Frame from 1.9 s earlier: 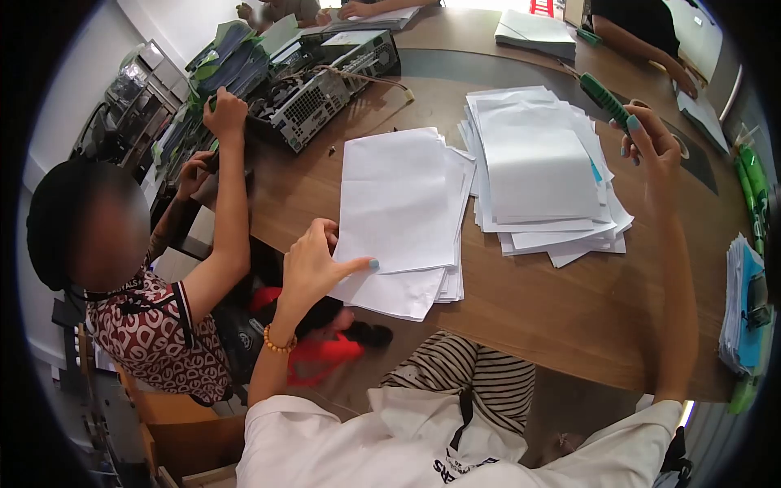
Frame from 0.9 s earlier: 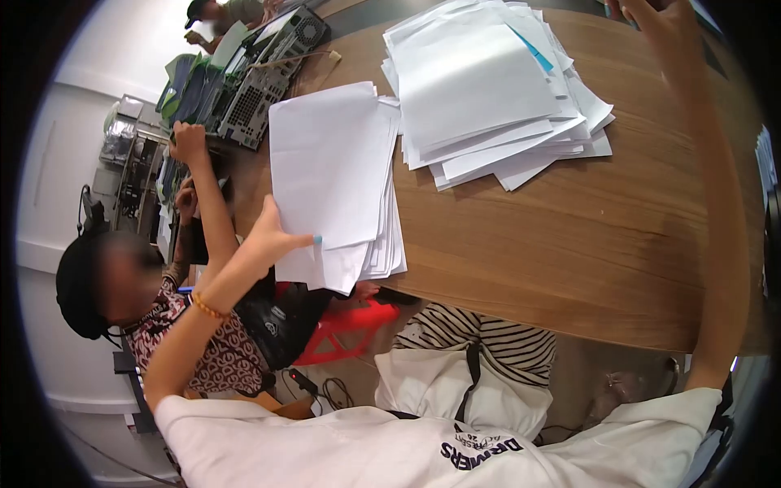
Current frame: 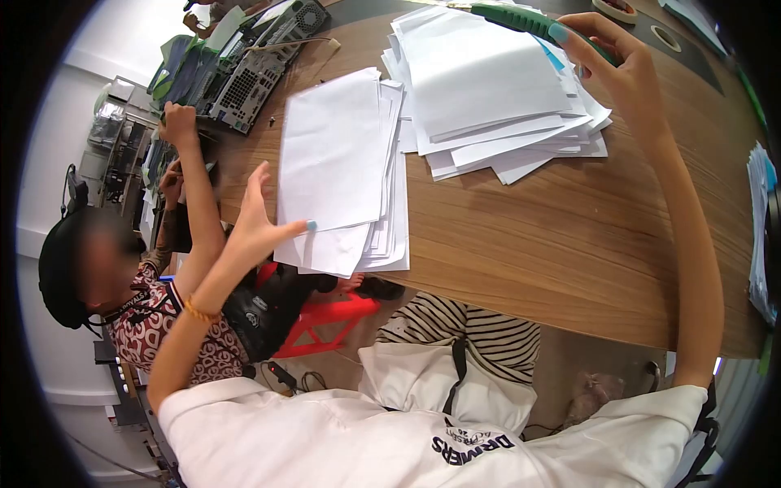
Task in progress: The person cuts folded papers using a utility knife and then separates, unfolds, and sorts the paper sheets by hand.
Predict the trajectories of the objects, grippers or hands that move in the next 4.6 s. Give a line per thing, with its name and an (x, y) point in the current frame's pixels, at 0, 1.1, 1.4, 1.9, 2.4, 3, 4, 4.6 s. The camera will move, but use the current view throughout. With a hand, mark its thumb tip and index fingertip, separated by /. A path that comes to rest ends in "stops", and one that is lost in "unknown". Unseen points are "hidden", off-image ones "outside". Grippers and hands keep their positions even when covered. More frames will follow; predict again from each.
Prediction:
green utility knife: (519, 20) (506, 32) (503, 32) (507, 34) (507, 30) (499, 41) (509, 28) outside
stack of folded white papers: (339, 171) (303, 160) (269, 113) (272, 131) (197, 48) (317, 137) (335, 145) (335, 145)
folded white paper sheet: hidden hidden hidden hidden hidden hidden (297, 131) (337, 3)
left hand: (305, 227)/(279, 177) (266, 221)/(280, 211) (213, 172)/(232, 150) (225, 199)/(235, 177) (165, 77)/(176, 55) (289, 184)/(310, 177) (249, 145)/(250, 148) (292, 51)/(300, 53)
right hand: (564, 36)/(558, 30) (552, 51)/(548, 45) (551, 51)/(547, 43) (553, 52)/(551, 47) (553, 48)/(549, 39) (546, 56)/(544, 46) (555, 48)/(554, 38) (600, 16)/(603, 1)

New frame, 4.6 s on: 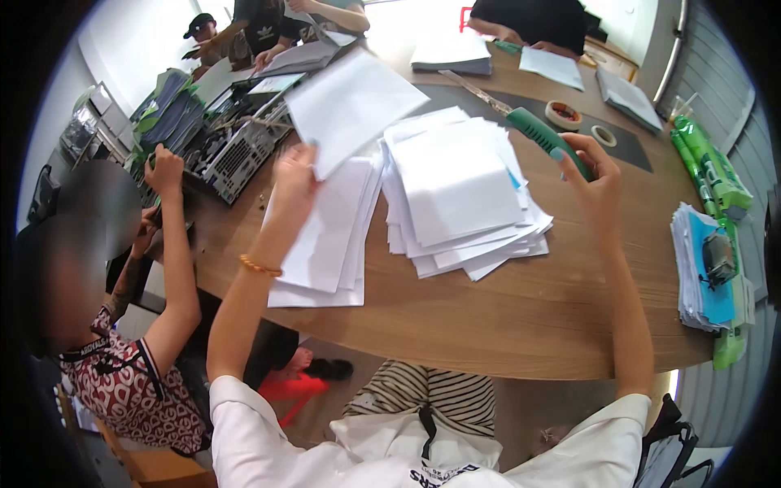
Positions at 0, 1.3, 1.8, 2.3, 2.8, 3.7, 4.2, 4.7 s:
green utility knife: (531, 126) (505, 220) (530, 202) (546, 196) (560, 197) (544, 208) (565, 201) (562, 205)
folded white paper sheet: (354, 107) (432, 153) (430, 147) (427, 145) (438, 155) (444, 166) (448, 158) (457, 168)
left hand: (307, 142)/(313, 146) (392, 168)/(400, 172) (392, 166)/(392, 171) (387, 164)/(387, 166) (393, 168)/(395, 169) (420, 193)/(414, 198) (421, 192)/(405, 199) (424, 202)/(408, 209)
right hand: (556, 156)/(561, 142) (530, 242)/(542, 221) (546, 223)/(561, 205) (565, 219)/(579, 200) (576, 216)/(589, 197) (561, 224)/(573, 207) (581, 217)/(591, 198) (580, 221)/(590, 203)

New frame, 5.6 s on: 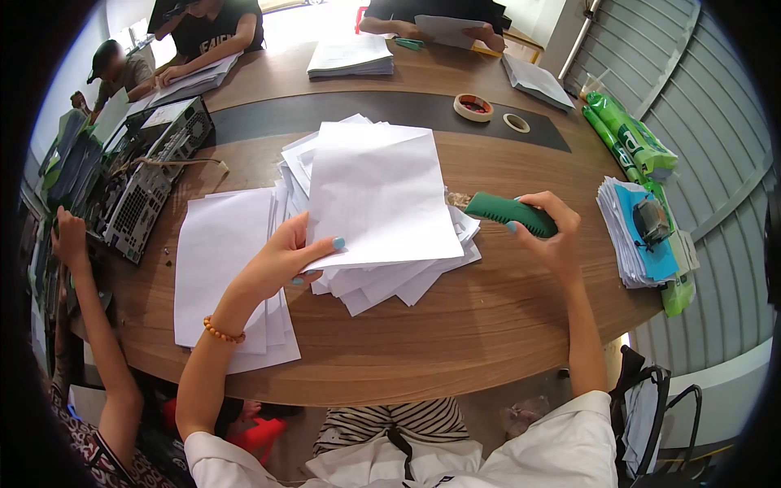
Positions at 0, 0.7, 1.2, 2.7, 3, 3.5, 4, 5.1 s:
green utility knife: (495, 209) (517, 192) (512, 193) (525, 172) (519, 183) (461, 169) (405, 180) (409, 188)
folded white paper sheet: (378, 195) (387, 197) (389, 212) (368, 191) (366, 186) (349, 171) (338, 189) (343, 192)
folded white paper sheet: (222, 262) (222, 262) (222, 262) (222, 262) (222, 262) (222, 262) (222, 262) (196, 253)
left hand: (339, 240)/(340, 236) (335, 245)/(338, 241) (338, 260)/(342, 248) (316, 219)/(327, 228) (313, 219)/(320, 229) (319, 223)/(328, 230) (324, 224)/(325, 232) (157, 232)/(153, 233)
right hand: (516, 220)/(524, 202) (534, 209)/(546, 192) (532, 209)/(543, 193) (546, 198)/(553, 185) (540, 202)/(546, 189) (487, 181)/(488, 170) (427, 198)/(444, 183) (431, 204)/(446, 188)

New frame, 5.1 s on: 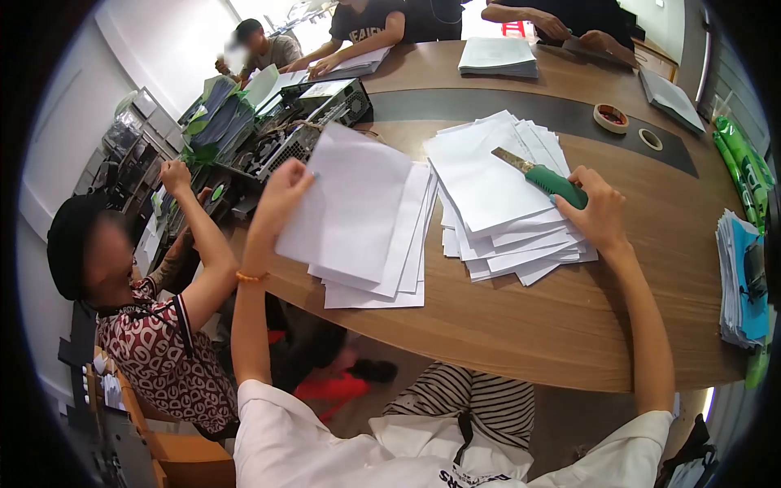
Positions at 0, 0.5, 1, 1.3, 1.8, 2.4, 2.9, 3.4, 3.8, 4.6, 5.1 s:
green utility knife: (543, 179) (553, 167) (596, 241) (542, 267) (520, 259) (550, 248) (583, 245) (588, 251) (593, 249) (607, 238) (606, 230)
folded white paper sheet: (345, 201) (488, 120) (509, 154) (512, 154) (515, 152) (515, 165) (517, 169) stops
left hand: (313, 177)/(308, 177) (449, 125)/(456, 125) (464, 148)/(470, 150) (464, 146)/(469, 148) (464, 146)/(469, 146) (472, 142)/(461, 139) (481, 150)/(463, 142) stops
right hand: (561, 197)/(575, 185) (572, 184)/(583, 179) (604, 285)/(617, 260) (555, 309)/(572, 279) (536, 294)/(552, 271) (557, 276)/(575, 260) (581, 266)/(602, 269) (586, 270)/(608, 279) (590, 268)/(613, 271) (607, 254)/(626, 257) (607, 245)/(625, 243)

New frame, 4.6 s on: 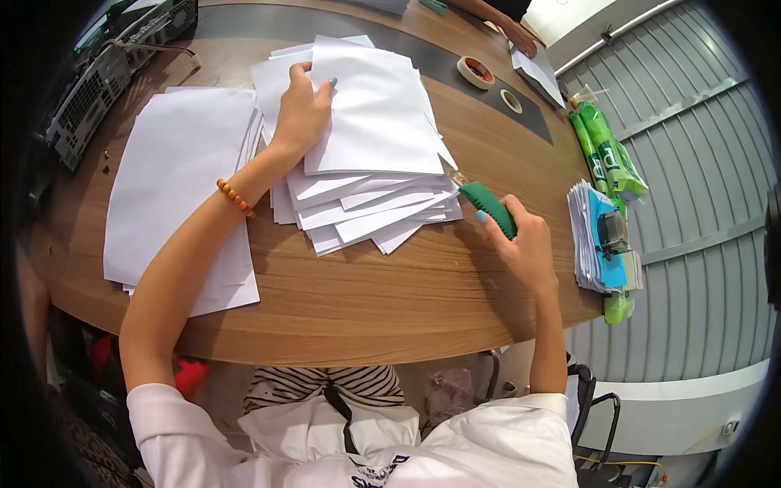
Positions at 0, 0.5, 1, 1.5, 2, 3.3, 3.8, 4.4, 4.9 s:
green utility knife: (480, 199) (478, 189) (478, 170) (474, 152) (468, 144) (466, 127) (492, 123) (518, 135) (515, 138)
folded white paper sheet: (372, 107) (372, 107) (388, 98) (412, 98) (420, 96) (461, 115) (466, 132) (459, 105) (452, 121)
left hand: (331, 80)/(313, 68) (331, 82)/(313, 69) (331, 80)/(313, 66) (328, 80)/(316, 67) (329, 84)/(317, 71) (343, 88)/(340, 78) (345, 89)/(344, 78) (316, 64)/(299, 54) (187, 68)/(138, 109)
right hand: (482, 217)/(500, 220) (481, 206)/(498, 205) (484, 189)/(500, 189) (478, 170)/(492, 166) (474, 162)/(488, 157) (468, 143)/(483, 143) (490, 136)/(504, 146) (516, 145)/(523, 158) (513, 144)/(520, 156)

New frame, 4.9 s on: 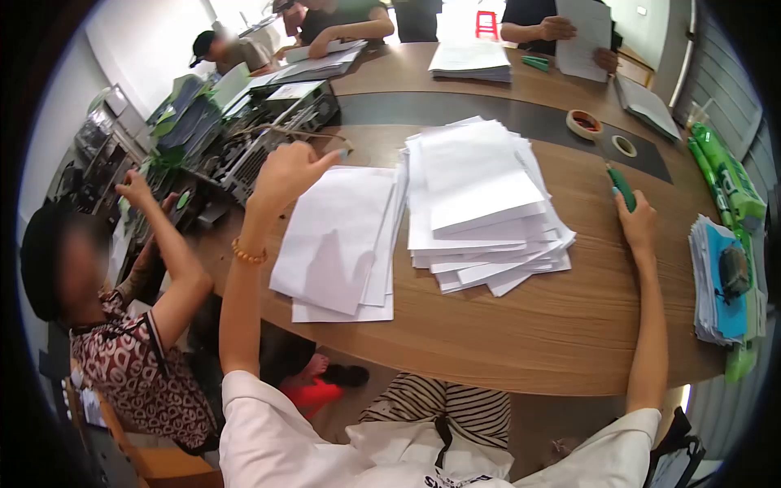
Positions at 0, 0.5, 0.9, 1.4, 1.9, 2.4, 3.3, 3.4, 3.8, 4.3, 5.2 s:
green utility knife: (620, 184) (616, 187) (620, 163) (542, 191) (565, 175) (563, 181) (562, 183) (562, 182) (562, 188) (564, 187) (574, 184)
folded white paper sheet: (333, 238) (330, 228) (348, 61) (445, 80) (434, 76) (450, 81) (451, 92) (446, 91) (456, 101) (459, 105) (458, 112)
left hand: (340, 157)/(307, 180) (286, 212)/(277, 214) (295, 76)/(300, 85) (402, 83)/(407, 94) (386, 78)/(390, 92) (398, 79)/(395, 88) (419, 98)/(410, 88) (414, 96)/(404, 86) (419, 100)/(412, 91) (418, 102)/(420, 106) (423, 103)/(424, 113)
right hand: (617, 191)/(629, 202) (614, 195)/(627, 201) (613, 176)/(627, 177) (545, 218)/(567, 211) (564, 201)/(584, 195) (562, 204)/(583, 200) (565, 204)/(584, 196) (567, 203)/(585, 196) (565, 206)/(582, 198) (566, 204)/(584, 200) (579, 203)/(596, 195)

